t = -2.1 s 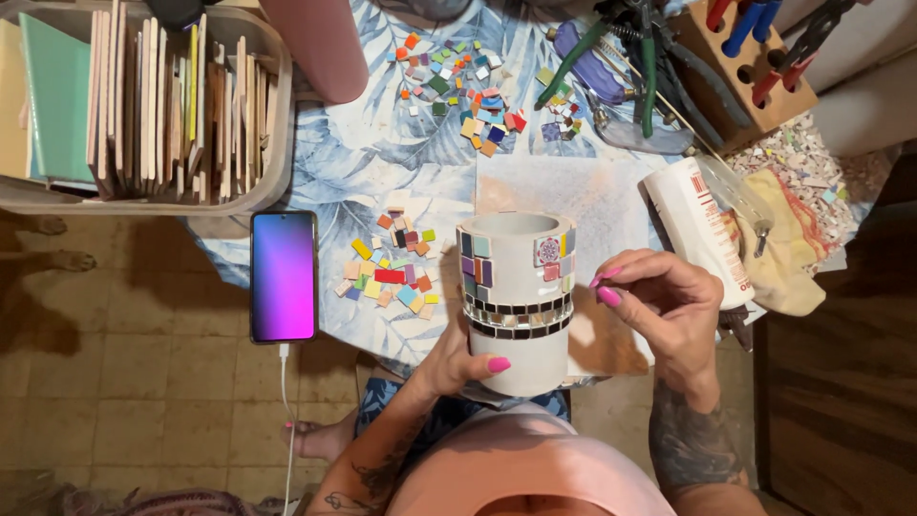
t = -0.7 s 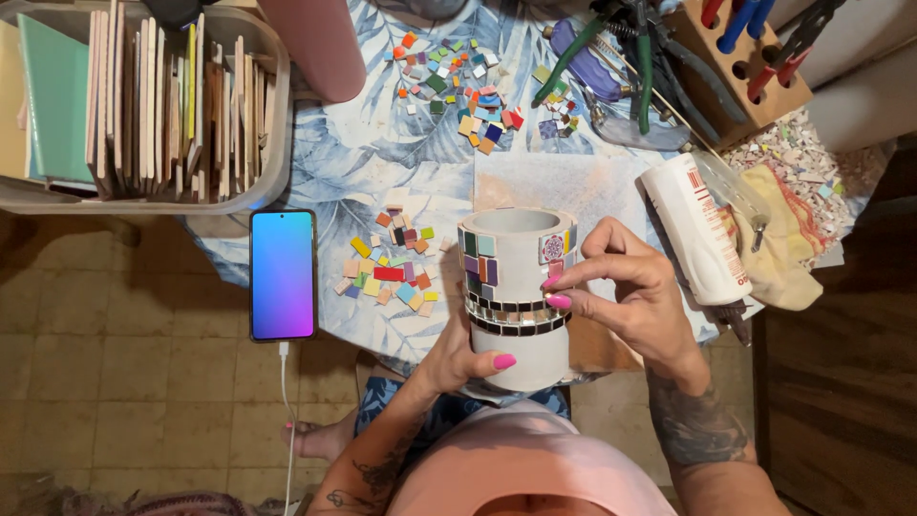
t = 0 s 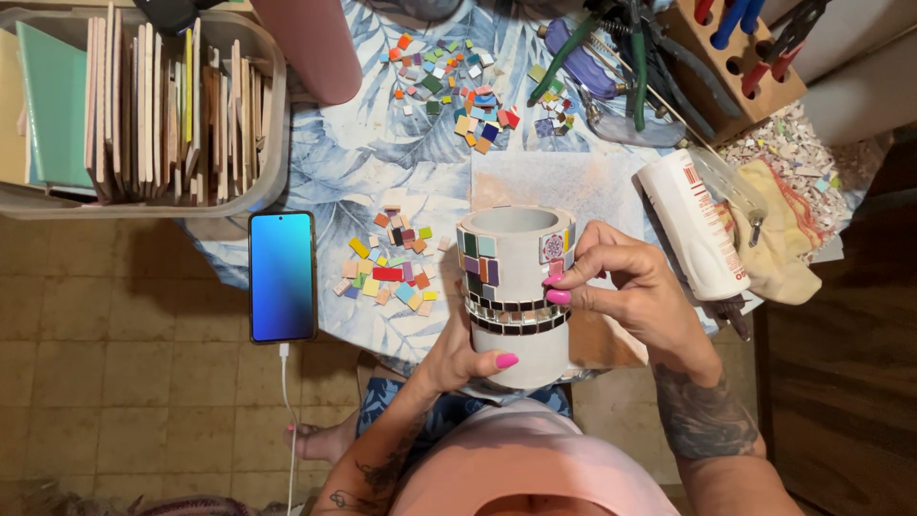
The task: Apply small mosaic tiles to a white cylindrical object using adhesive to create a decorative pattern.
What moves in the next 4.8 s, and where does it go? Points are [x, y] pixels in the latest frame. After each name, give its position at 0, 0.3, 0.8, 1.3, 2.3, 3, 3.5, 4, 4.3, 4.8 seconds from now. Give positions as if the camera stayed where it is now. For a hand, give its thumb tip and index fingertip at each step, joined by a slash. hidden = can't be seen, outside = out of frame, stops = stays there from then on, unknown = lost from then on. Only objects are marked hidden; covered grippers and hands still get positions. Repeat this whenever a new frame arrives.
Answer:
small brown tile: [546, 288] [549, 290] [573, 291] [555, 289] [547, 294] [540, 300] [548, 292] [539, 302] stops
left hand: [515, 355]/[519, 272] [520, 359]/[521, 271] [549, 347]/[516, 283] [538, 359]/[499, 301] [538, 367]/[503, 312] [538, 365]/[500, 310] stops
right hand: [552, 299]/[555, 286] [553, 301]/[556, 287] [572, 303]/[580, 286] [556, 296]/[562, 280] [570, 360]/[563, 300] [548, 374]/[543, 301] [599, 326]/[604, 310] [566, 328]/[550, 309] stops

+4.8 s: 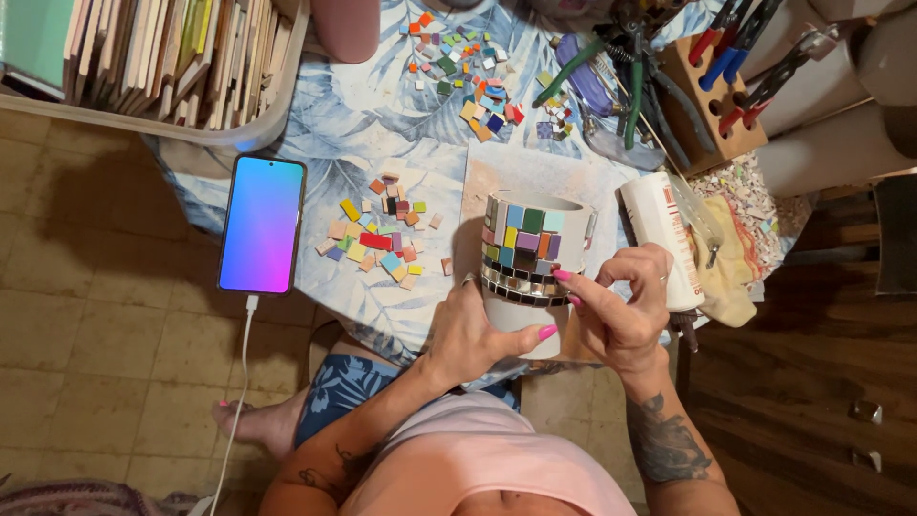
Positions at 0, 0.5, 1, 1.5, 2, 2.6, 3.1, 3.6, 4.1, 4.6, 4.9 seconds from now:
white cylindrical mosaic pot: [533, 274] [534, 273] [534, 272] [533, 276] [506, 292] [491, 284] stops
small brown tile: [555, 267] [555, 266] [554, 266] [542, 271] [476, 269] [468, 269] [472, 276] [473, 270] stops
left hand: [552, 334]/[508, 282] [553, 333]/[507, 285] [553, 332]/[509, 286] [550, 332]/[515, 281] [492, 336]/[503, 279] [470, 330]/[493, 266] [471, 330]/[492, 281] [465, 325]/[487, 269] [465, 321]/[488, 266] [468, 325]/[491, 265] [470, 330]/[495, 270]
right hand: [576, 294]/[561, 273] [575, 294]/[559, 273] [587, 292]/[571, 274] [663, 295]/[646, 274] [654, 280]/[640, 269] [607, 162]/[606, 157] [577, 95]/[562, 86] [499, 94]/[493, 61] [509, 104]/[510, 90] [533, 100]/[517, 80] [523, 99]/[515, 90]

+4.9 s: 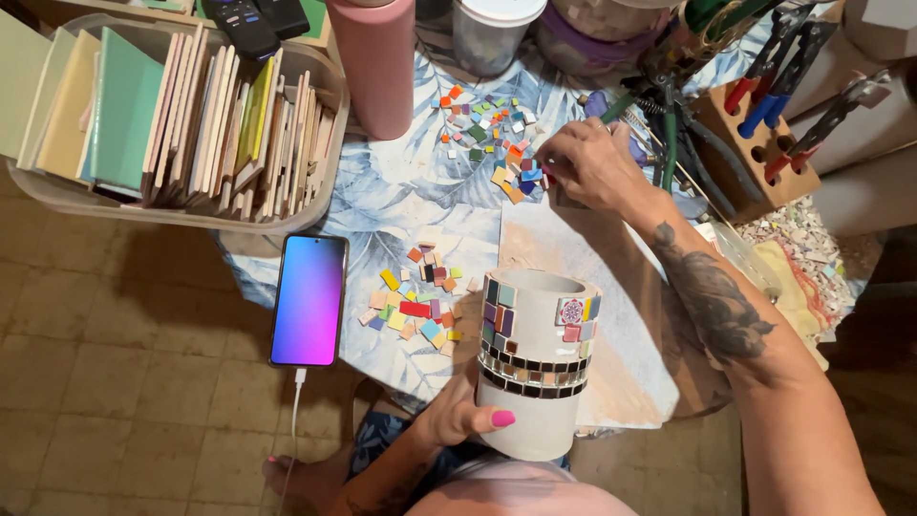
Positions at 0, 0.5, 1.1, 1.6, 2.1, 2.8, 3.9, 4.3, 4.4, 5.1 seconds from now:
white cylindrical mosaic pot: [536, 363] [540, 373] [535, 370] [533, 370] [535, 374] [547, 393] [538, 387] stops
small brown tile: [512, 347] [515, 351] [502, 344] [498, 346] [502, 350] [508, 374] [498, 369] stops
red tile: [549, 169] [572, 200] [644, 294] [599, 378] [589, 377] [588, 393] stops
left hand: [510, 418]/[533, 349] [517, 429]/[542, 357] [515, 418]/[527, 346] [507, 412]/[517, 340] [515, 424]/[527, 345] [522, 462]/[543, 351] [518, 457]/[540, 375] stops
right hand: [552, 167]/[543, 159] [584, 193]/[578, 189] [653, 295]/[650, 273] [616, 373]/[612, 367] [612, 371]/[611, 357] [589, 480]/[580, 401] [580, 467]/[581, 401] stops

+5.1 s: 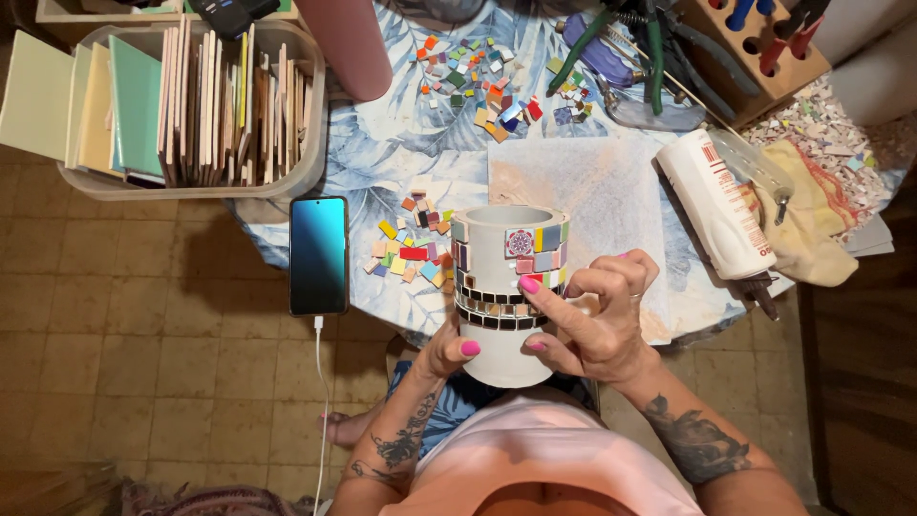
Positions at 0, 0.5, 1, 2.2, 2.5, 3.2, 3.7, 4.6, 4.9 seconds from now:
white cylindrical mosaic pot: [509, 295] [500, 294] [505, 295] [507, 296] [510, 298] [501, 290] [495, 283] [506, 289] [506, 291]
red tile: [533, 282] [514, 274] [518, 283] [523, 282] [534, 285] [530, 279] [526, 275] [536, 276] [538, 277]
left hand: [495, 358]/[518, 283] [496, 338]/[507, 283] [494, 315]/[505, 262] [498, 346]/[513, 279] [497, 352]/[512, 282] [473, 342]/[495, 282] [462, 332]/[488, 269] [478, 339]/[491, 278] [481, 341]/[498, 283]
right hand: [529, 343]/[523, 287] [569, 359]/[567, 280] [515, 359]/[514, 292] [522, 354]/[522, 290] [601, 292]/[601, 212] [526, 83]/[513, 74] [494, 76]/[472, 64] [477, 124]/[487, 112] [473, 123]/[488, 116]

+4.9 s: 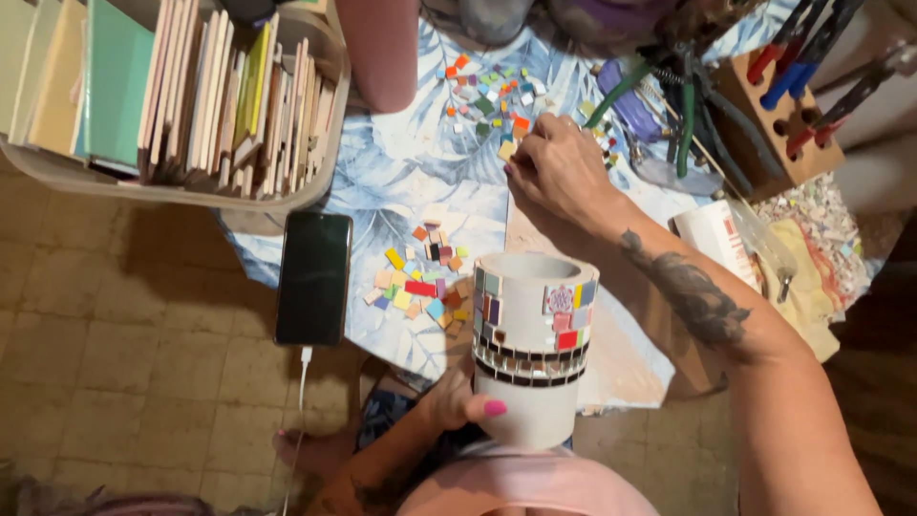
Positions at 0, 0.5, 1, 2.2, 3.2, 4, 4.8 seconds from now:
white cylindrical mosaic pot: [532, 350] [536, 351] [533, 351] [532, 356] [534, 356] [539, 365] [539, 368]
small brown tile: [499, 335] [504, 332] [506, 334] [504, 342] [503, 343] [507, 350] [509, 352]
red tile: [567, 340] [572, 336] [573, 336] [570, 346] [571, 347] [579, 353] [581, 355]
yellow-orange tile: [546, 181] [619, 217] [576, 362] [553, 345] stops
left hand: [504, 405]/[520, 338] [505, 411]/[522, 340] [513, 407]/[523, 331] [518, 413]/[529, 329] [519, 414]/[529, 333] [519, 432]/[535, 321] [518, 437]/[537, 319]
right hand: [511, 160]/[527, 155] [619, 234]/[636, 223] [581, 390]/[590, 381] [552, 430]/[557, 372] [555, 430]/[564, 373] [549, 428]/[572, 357] [547, 429]/[569, 361]

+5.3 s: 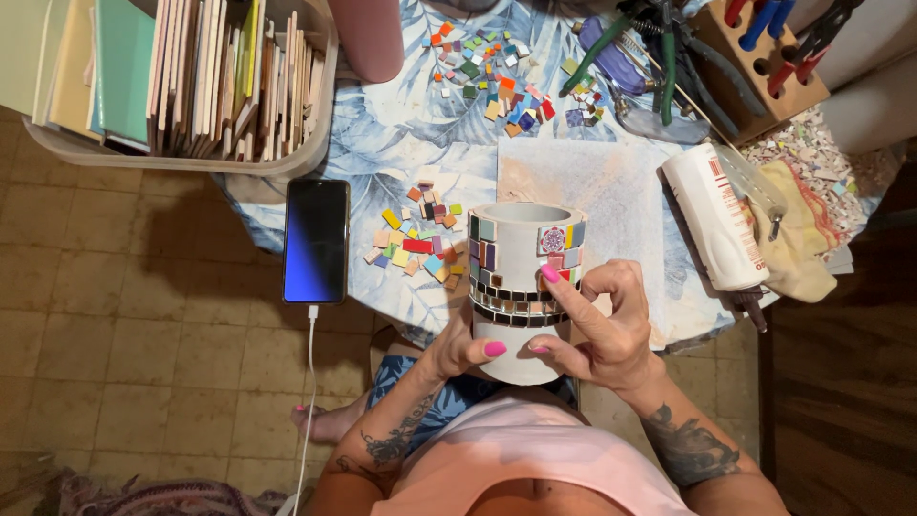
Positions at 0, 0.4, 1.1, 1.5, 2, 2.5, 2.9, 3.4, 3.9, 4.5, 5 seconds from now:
left hand: [502, 351]/[515, 251] [502, 351]/[513, 252] [505, 349]/[520, 264] [507, 347]/[517, 264] [504, 344]/[515, 262] [503, 354]/[520, 267] [506, 338]/[511, 275] [506, 345]/[508, 286] [504, 351]/[512, 319] [497, 359]/[525, 305] [495, 344]/[523, 280]
right hand: [532, 342]/[546, 276] [552, 359]/[573, 284] [537, 359]/[545, 289] [535, 364]/[545, 290] [531, 359]/[541, 288] [554, 366]/[566, 291] [551, 387]/[554, 317] [598, 361]/[593, 347] [612, 349]/[610, 337] [679, 228]/[695, 211] [672, 245]/[727, 237]

